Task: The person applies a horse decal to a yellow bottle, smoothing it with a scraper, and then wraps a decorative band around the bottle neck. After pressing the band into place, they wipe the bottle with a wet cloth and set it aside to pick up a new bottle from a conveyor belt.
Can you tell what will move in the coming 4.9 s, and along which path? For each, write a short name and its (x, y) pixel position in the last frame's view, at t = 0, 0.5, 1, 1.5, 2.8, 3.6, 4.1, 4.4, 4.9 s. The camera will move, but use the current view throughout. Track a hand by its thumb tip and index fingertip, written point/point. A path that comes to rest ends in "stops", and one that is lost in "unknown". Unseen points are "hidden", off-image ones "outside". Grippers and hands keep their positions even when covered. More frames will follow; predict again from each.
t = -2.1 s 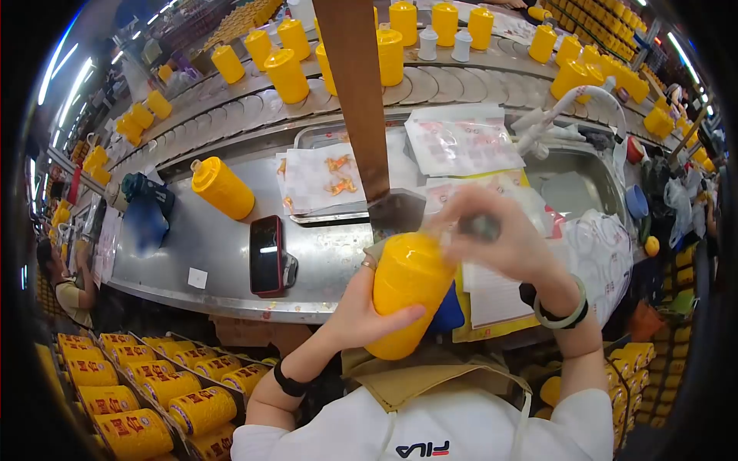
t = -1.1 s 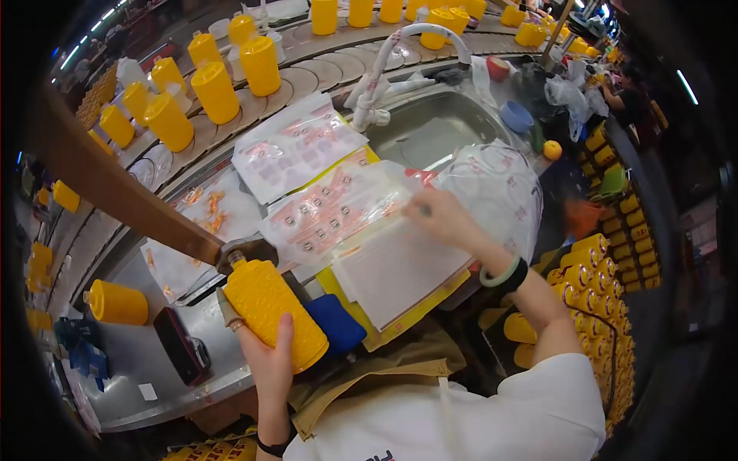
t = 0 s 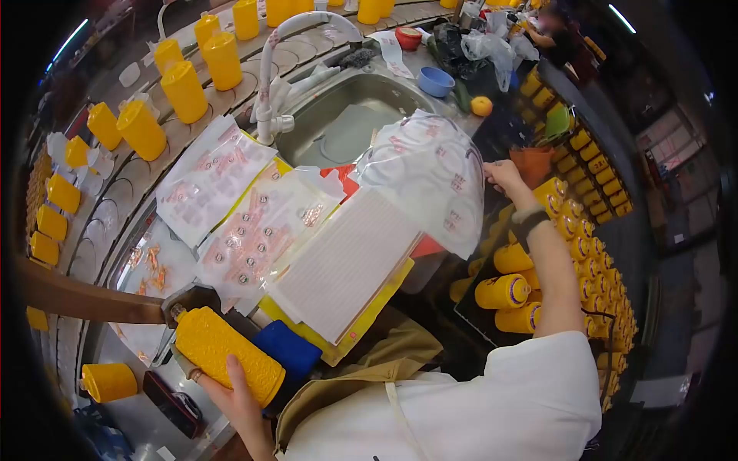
purple patterned decal band: hidden hidden hidden hidden (489, 152) hidden hidden hidden (191, 261)
small green scraper: hidden hidden hidden hidden hidden hidden hidden (248, 177) (229, 269)
left hand: (222, 359)/(194, 350) (223, 358)/(192, 350) (226, 360)/(192, 350) (223, 358)/(190, 348) (223, 357)/(192, 347) (240, 359)/(189, 346) (279, 350)/(244, 318) (287, 352)/(251, 316) (223, 371)/(184, 348)
right hand: (483, 163)/(484, 170) (471, 147)/(470, 157) (474, 152)/(472, 161) (479, 155)/(465, 165) (503, 156)/(503, 154) (329, 146)/(337, 140) (262, 188)/(275, 185) (246, 202)/(249, 199) (213, 292)/(185, 257)

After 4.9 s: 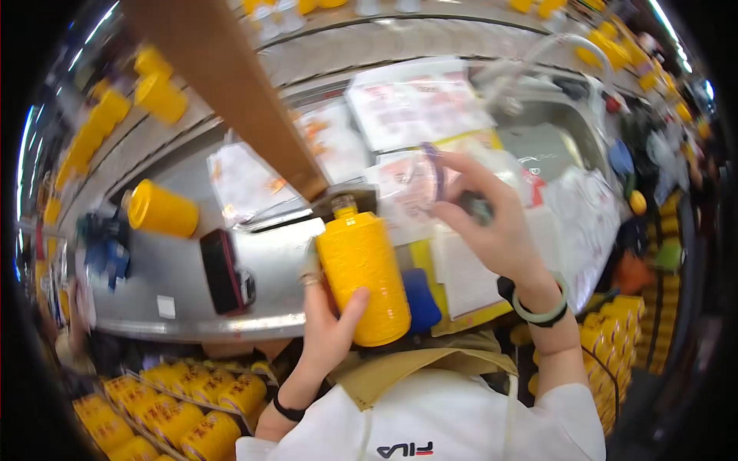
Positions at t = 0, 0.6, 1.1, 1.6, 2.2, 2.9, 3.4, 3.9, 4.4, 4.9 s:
yellow embossed bottle: (362, 277) (355, 272) (355, 271) (348, 273) (372, 267) (357, 268) (361, 272) (356, 271) (356, 270) (351, 265)
purple patterned decal band: (436, 173) (430, 187) (423, 185) (406, 181) (466, 172) (427, 170) (400, 169) (401, 169) (374, 173) (365, 190)
small green scraper: (479, 210) (476, 204) (472, 206) (458, 201) (466, 214) (492, 269) (454, 208) (455, 198) (433, 199) (427, 198)
left hand: (362, 289)/(320, 239) (373, 274)/(315, 229) (374, 269)/(311, 230) (369, 268)/(311, 225) (392, 277)/(367, 231) (369, 259)/(352, 228) (379, 276)/(316, 223) (373, 276)/(323, 226) (386, 273)/(313, 221) (385, 269)/(301, 215)
right hand: (436, 216)/(432, 165) (436, 208)/(436, 144) (429, 202)/(428, 145) (416, 199)/(414, 144) (450, 223)/(474, 155) (471, 277)/(496, 215) (408, 216)/(408, 147) (411, 206)/(408, 144) (388, 214)/(382, 148) (384, 202)/(383, 160)

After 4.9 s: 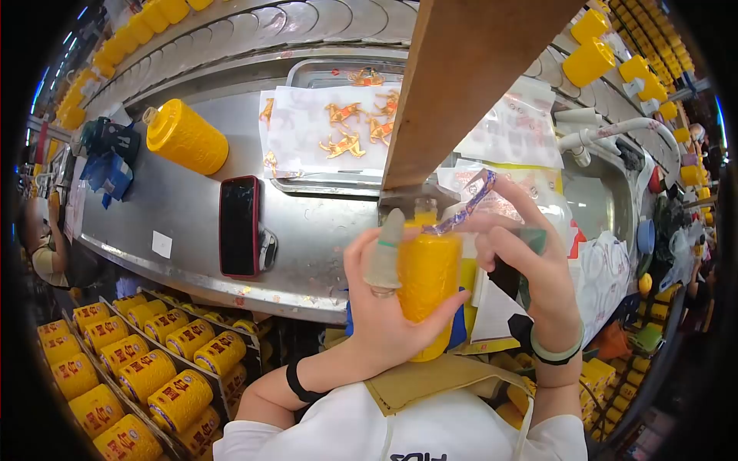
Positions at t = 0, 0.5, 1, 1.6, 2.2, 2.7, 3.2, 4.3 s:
small green scraper: (530, 244) (523, 256) (516, 255) (515, 233) (504, 230) (491, 270) stops
left hand: (453, 294)/(393, 215) (450, 286)/(413, 230) (451, 291)/(421, 232) (449, 290)/(413, 228) (449, 289)/(421, 232) stops
right hand: (494, 235)/(489, 180) (481, 249)/(488, 183) (476, 242)/(486, 194) (474, 217)/(489, 199) (465, 222)/(481, 190) (451, 252)/(447, 232) (458, 247)/(452, 230) (460, 246)/(451, 233)

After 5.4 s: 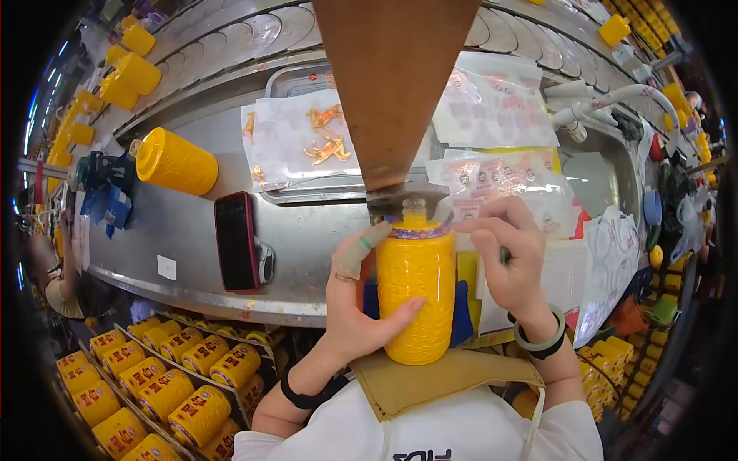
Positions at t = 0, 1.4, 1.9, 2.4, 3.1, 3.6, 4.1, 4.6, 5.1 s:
small green scraper: (505, 255) (488, 265) (492, 272) (481, 272) stops
left hand: (418, 300)/(381, 231) (436, 300)/(399, 233) (417, 298)/(385, 233) (424, 298)/(396, 239) unknown
right hand: (466, 235)/(460, 221) (447, 246)/(441, 234) (454, 258)/(445, 233) (441, 259)/(433, 229) (443, 261)/(435, 230) (442, 262)/(433, 229) (443, 263)/(432, 233) stops

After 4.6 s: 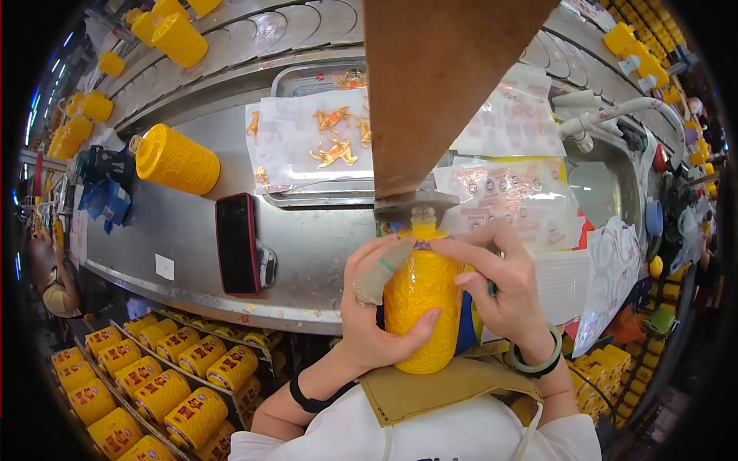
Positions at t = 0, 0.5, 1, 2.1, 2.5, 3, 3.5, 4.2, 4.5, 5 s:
purple patterned decal band: (422, 245) (422, 244) (423, 245) (430, 243) (444, 233) (443, 237) (430, 238) stops
small green scraper: (491, 287) (491, 286) (493, 285) (502, 278) (481, 323) (458, 364) stops
left hand: (430, 308)/(407, 251) (429, 308)/(409, 251) (429, 308)/(410, 250) (419, 305)/(403, 241) (408, 275)/(423, 235) (383, 258)/(416, 226) (395, 292)/(414, 231) (422, 267)/(434, 221) (423, 272)/(429, 224) (408, 271)/(411, 228)
right hand: (450, 276)/(441, 243) (450, 275)/(439, 243) (450, 272)/(439, 244) (464, 264)/(451, 233) (504, 269)/(482, 231) (449, 346)/(453, 295) (442, 345)/(451, 298) (438, 340)/(457, 288) (452, 343)/(453, 298) (450, 340)/(452, 300)

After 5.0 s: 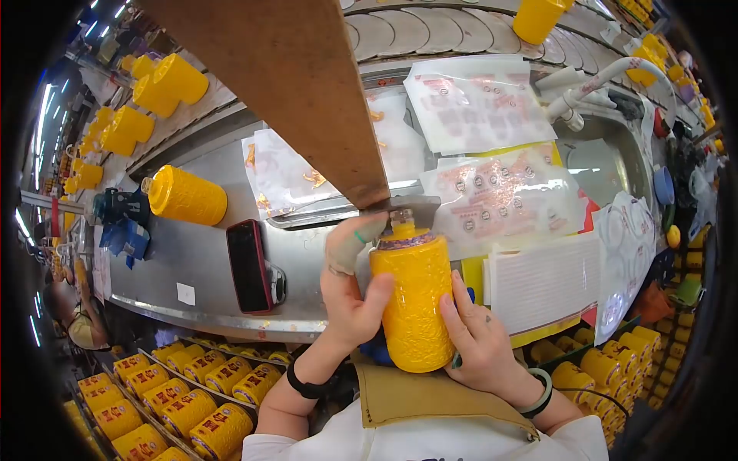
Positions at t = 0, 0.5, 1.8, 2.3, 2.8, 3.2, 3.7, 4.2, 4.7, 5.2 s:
yellow embossed bottle: (413, 300) (413, 299) (415, 303) (416, 303) (416, 303) (418, 301) (418, 302) (414, 300) (418, 304) (428, 313)
purple patterned decal band: (407, 242) (418, 239) (422, 240) (422, 239) (423, 239) (424, 237) (423, 237) (411, 237) (425, 237) hidden
small green scraper: (455, 360) (454, 371) hidden (451, 376) (453, 356) (454, 375) (453, 357) (468, 360) (468, 370) (469, 379)
left hand: (390, 273)/(388, 232) (341, 257)/(374, 222) (355, 251)/(376, 222) (366, 248)/(393, 235) (363, 243)/(383, 223) (364, 246)/(388, 229) (365, 245)/(398, 236) (314, 246)/(364, 229) (345, 240)/(380, 226) (454, 257)/(411, 233)
right hand: (450, 339)/(442, 297) (452, 345)/(438, 298) (447, 352)/(446, 298) (447, 357)/(458, 292) (453, 344)/(461, 286) (461, 344)/(458, 295) (457, 335)/(450, 294) (451, 352)/(457, 295) (460, 335)/(461, 287) (457, 356)/(442, 330)

